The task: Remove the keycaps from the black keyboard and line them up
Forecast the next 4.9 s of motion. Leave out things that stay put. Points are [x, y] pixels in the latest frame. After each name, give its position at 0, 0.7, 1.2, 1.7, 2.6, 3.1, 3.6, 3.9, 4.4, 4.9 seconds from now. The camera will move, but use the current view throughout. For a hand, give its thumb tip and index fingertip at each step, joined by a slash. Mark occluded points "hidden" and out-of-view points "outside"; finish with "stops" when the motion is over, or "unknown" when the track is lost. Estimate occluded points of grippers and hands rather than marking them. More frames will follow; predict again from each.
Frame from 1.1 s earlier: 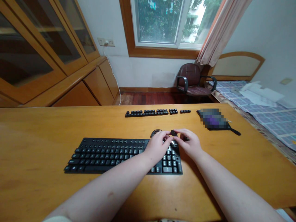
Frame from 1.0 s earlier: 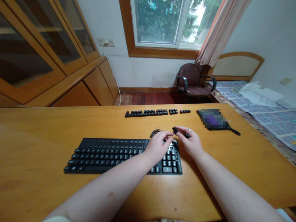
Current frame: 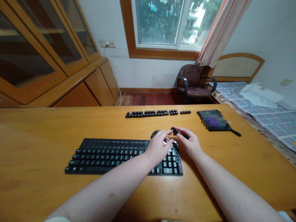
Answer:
wire keycap puller: [184, 135] [194, 125] [192, 124] [194, 118] stops
long black keycap: [174, 131] [189, 123] [189, 120] [192, 117] stops
left hand: [171, 140]/[173, 132] [171, 141]/[174, 135] [171, 141]/[175, 137] [171, 141]/[175, 137] [171, 142]/[175, 139] [172, 142]/[175, 140] stops
right hand: [178, 134]/[175, 129] [194, 125]/[193, 126] [190, 123]/[190, 120] [192, 118]/[193, 117] [191, 118]/[191, 116] stops

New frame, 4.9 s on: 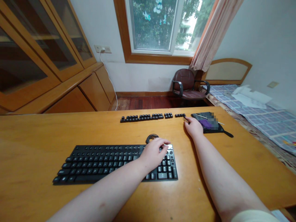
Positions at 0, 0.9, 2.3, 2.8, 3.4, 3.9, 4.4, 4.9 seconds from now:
wire keycap puller: [188, 121] [195, 123] [173, 144] [179, 139] [178, 143] [178, 142] [177, 140] [173, 146]
small black keycap: hidden hidden hidden [167, 149] [163, 145] [165, 141] stops
left hand: [167, 146]/[170, 145] [174, 159]/[173, 149] [172, 158]/[169, 154] [171, 155]/[171, 149] [169, 148]/[170, 145] [165, 142]/[168, 139] [161, 139]/[164, 139] [163, 140]/[165, 138]
right hand: [186, 121]/[185, 118] [197, 116]/[188, 121] [168, 143]/[169, 149] [176, 136]/[174, 141] [176, 144]/[171, 145] [174, 141]/[170, 143] [172, 140]/[168, 137] [166, 146]/[164, 141]

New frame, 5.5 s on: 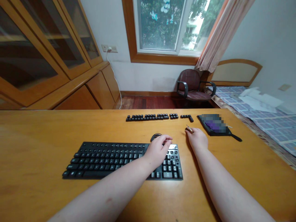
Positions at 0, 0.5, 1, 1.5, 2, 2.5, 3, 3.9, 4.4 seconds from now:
wire keycap puller: [190, 129] [188, 123] [188, 123] [188, 122] [188, 123] [192, 127] [174, 144] [171, 146] [178, 134]
small black keycap: [187, 129] [187, 121] [187, 120] stops
left hand: [170, 141]/[173, 141] [170, 142]/[173, 141] [171, 142]/[174, 142] [171, 143]/[175, 143] [171, 144]/[174, 143] [177, 158]/[175, 149] [172, 155]/[174, 146] [163, 144]/[169, 144] [173, 154]/[174, 146]
right hand: [187, 131]/[188, 130] [187, 124]/[188, 121] [187, 124]/[189, 119] [187, 124]/[190, 117] [187, 124]/[189, 119] [193, 124]/[185, 125] [174, 144]/[173, 148] [167, 150]/[168, 152] [178, 129]/[176, 134]

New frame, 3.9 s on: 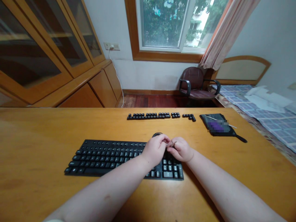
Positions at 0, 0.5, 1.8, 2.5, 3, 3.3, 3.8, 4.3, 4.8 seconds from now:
wire keycap puller: [172, 146] [179, 133] [172, 142] [176, 139] [169, 141] [171, 143] [176, 137] [180, 132] [178, 138]
small black keycap: hidden hidden hidden hidden hidden hidden [170, 149] [171, 143] [166, 138]
left hand: [164, 143]/[170, 143] [175, 153]/[175, 146] [167, 144]/[171, 149] [170, 154]/[171, 152] [164, 143]/[168, 142] [172, 158]/[167, 150] [174, 153]/[173, 149] [172, 147]/[173, 139] [170, 141]/[164, 136]
right hand: [168, 150]/[169, 152] [180, 128]/[178, 133] [170, 142]/[169, 147] [174, 133]/[173, 140] [165, 142]/[167, 145] [168, 145]/[168, 150] [177, 131]/[174, 138] [186, 123]/[180, 129] [172, 138]/[168, 134]

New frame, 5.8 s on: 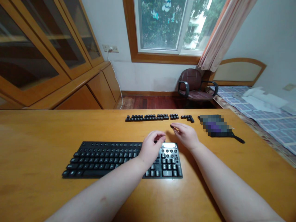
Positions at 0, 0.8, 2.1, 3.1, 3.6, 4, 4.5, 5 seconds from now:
wire keycap puller: [178, 131] [187, 125] stops
small black keycap: [172, 126] [185, 123] [185, 120] stops
left hand: [164, 137]/[165, 136] [163, 137]/[166, 140] [164, 139]/[168, 142] stops
right hand: [174, 130]/[171, 126] [186, 125]/[186, 124] [185, 125]/[186, 119] [185, 124]/[187, 119] [185, 125]/[187, 118] [185, 124]/[187, 120] [186, 125]/[187, 122] [184, 124]/[187, 119]

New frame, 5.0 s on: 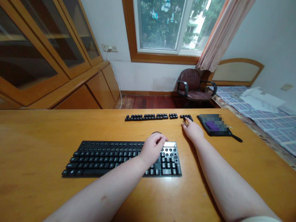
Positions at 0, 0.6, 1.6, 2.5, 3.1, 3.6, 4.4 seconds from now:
black keyboard: [124, 159] [124, 159] [124, 159] [130, 156] stops
wire keycap puller: [186, 123] [186, 123] [166, 139] [174, 140] [179, 133] [179, 130] [177, 130]
small black keycap: hidden hidden hidden hidden [170, 145] [170, 144] [166, 136]
left hand: [165, 138]/[167, 142] [165, 138]/[168, 143] [159, 134]/[164, 135] [170, 153]/[170, 148] [172, 148]/[172, 145] [170, 148]/[172, 141] [164, 139]/[167, 133]
right hand: [183, 124]/[186, 118] [181, 123]/[185, 118] [164, 141]/[162, 146] [165, 142]/[167, 148] [171, 130]/[173, 140] [174, 126]/[173, 135] [179, 122]/[173, 129]

